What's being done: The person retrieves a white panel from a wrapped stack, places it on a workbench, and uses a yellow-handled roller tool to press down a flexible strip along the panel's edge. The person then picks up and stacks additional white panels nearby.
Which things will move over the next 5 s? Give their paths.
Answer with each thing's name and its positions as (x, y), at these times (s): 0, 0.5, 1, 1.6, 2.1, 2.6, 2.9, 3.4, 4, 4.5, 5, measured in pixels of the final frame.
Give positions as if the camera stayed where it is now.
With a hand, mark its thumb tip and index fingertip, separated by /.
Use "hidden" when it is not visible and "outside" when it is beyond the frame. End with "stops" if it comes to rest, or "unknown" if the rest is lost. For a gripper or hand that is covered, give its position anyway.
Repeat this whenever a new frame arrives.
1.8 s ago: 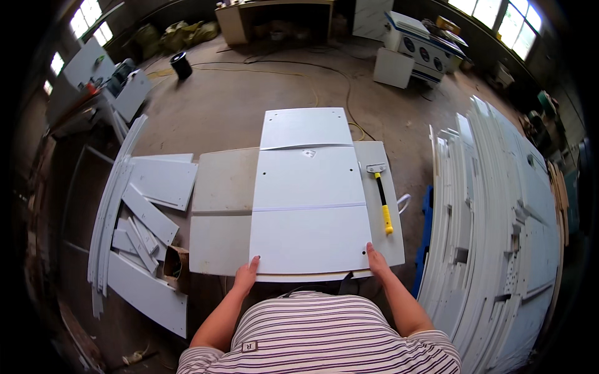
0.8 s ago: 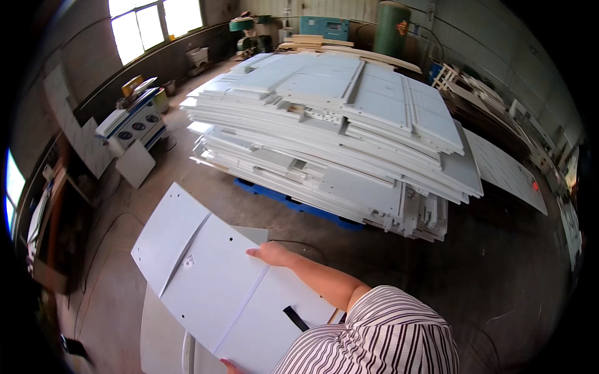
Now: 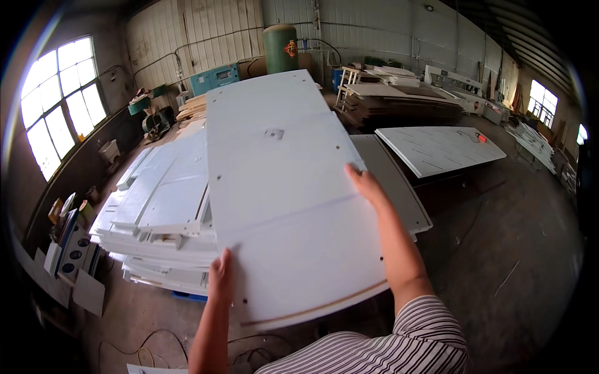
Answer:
strapped bundle of white panels: (290, 196) (311, 160) (311, 163) (308, 159) stops
left hand: (227, 250)/(234, 265) (268, 194)/(261, 181) (273, 188)/(264, 179) (238, 260)/(233, 251) outside outside outside outside outside outside (266, 357)/(269, 356)
right hand: (347, 166)/(353, 179) (343, 160)/(353, 151) unknown

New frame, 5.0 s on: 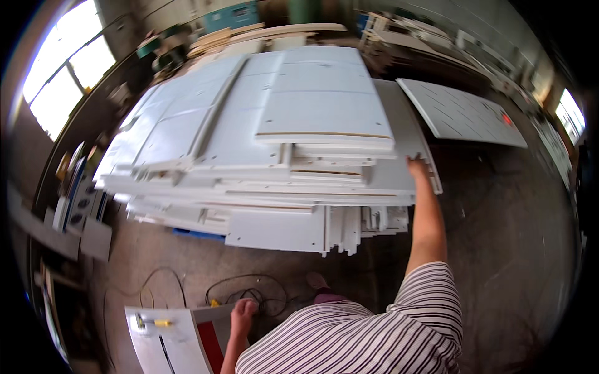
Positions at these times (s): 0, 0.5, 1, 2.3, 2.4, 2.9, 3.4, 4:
left hand: (250, 302)/(253, 300) (236, 159)/(240, 164) (247, 159)/(239, 171) outside outside outside outside outside
right hand: (408, 155)/(419, 153) (394, 134)/(386, 138) (396, 135)/(389, 139) (231, 338)/(228, 335) outside/(236, 373) outside outside outside

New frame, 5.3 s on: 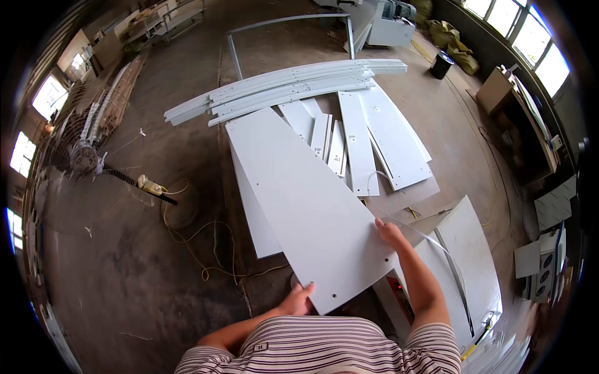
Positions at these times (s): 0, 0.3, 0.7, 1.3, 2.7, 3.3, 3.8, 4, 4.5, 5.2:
long white panel with corner holes: (304, 206) (323, 218) (356, 279) (425, 346) hidden hidden hidden hidden hidden hidden
left hand: (312, 283)/(317, 276) (284, 234)/(305, 236) (305, 253)/(316, 257) (404, 305)/(405, 312) unknown
right hand: (380, 223)/(382, 234) (405, 244)/(409, 258) (423, 333)/(424, 344) outside unknown

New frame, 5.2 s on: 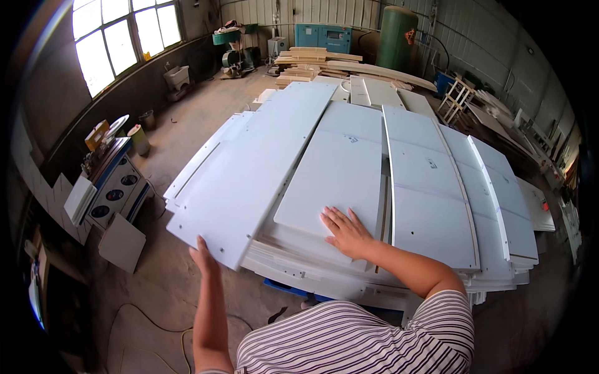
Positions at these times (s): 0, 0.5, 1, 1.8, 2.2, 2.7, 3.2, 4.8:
long white panel with corner holes: (255, 166) (253, 163) (222, 190) stops
left hand: (199, 236)/(200, 233) (208, 231)/(206, 235) (241, 270)/(245, 270) outside outside outside outside unknown
right hand: (327, 240)/(326, 215) (268, 211)/(267, 191) (264, 184)/(260, 168) (173, 292)/(175, 290) (133, 333)/(132, 326) outside outside unknown

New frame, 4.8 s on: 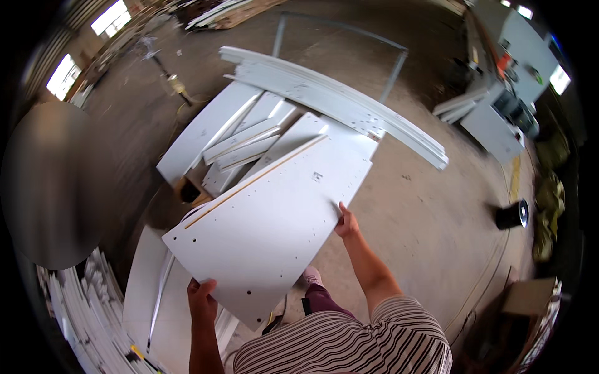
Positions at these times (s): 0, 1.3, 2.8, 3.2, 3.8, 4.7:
white panel with brown groove: (271, 224) outside hidden hidden hidden hidden
right hand: (341, 207)/(334, 206) outside outside outside outside outside

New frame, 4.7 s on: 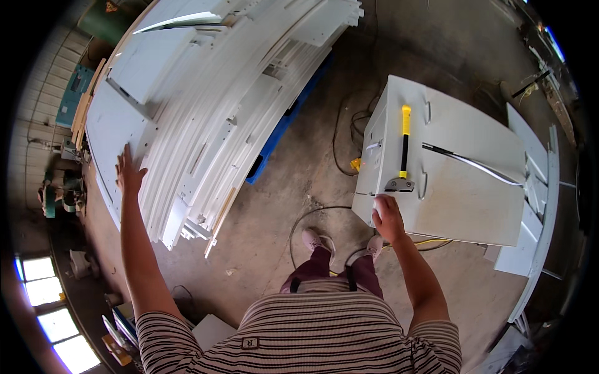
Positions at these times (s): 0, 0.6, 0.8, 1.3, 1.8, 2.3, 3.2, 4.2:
left hand: (140, 170)/(127, 146) (126, 174)/(121, 143) (127, 173)/(122, 143) (160, 196)/(138, 178) (324, 269)/(330, 251) (386, 273)/(400, 266) (480, 281)/(476, 278) (501, 272)/(496, 270)
right hand: (376, 211)/(377, 201) (371, 216)/(372, 212) (372, 217)/(372, 213) (370, 216)/(371, 212) (409, 257)/(412, 249) (398, 307)/(399, 306) (464, 298)/(460, 298) (494, 273)/(486, 270)

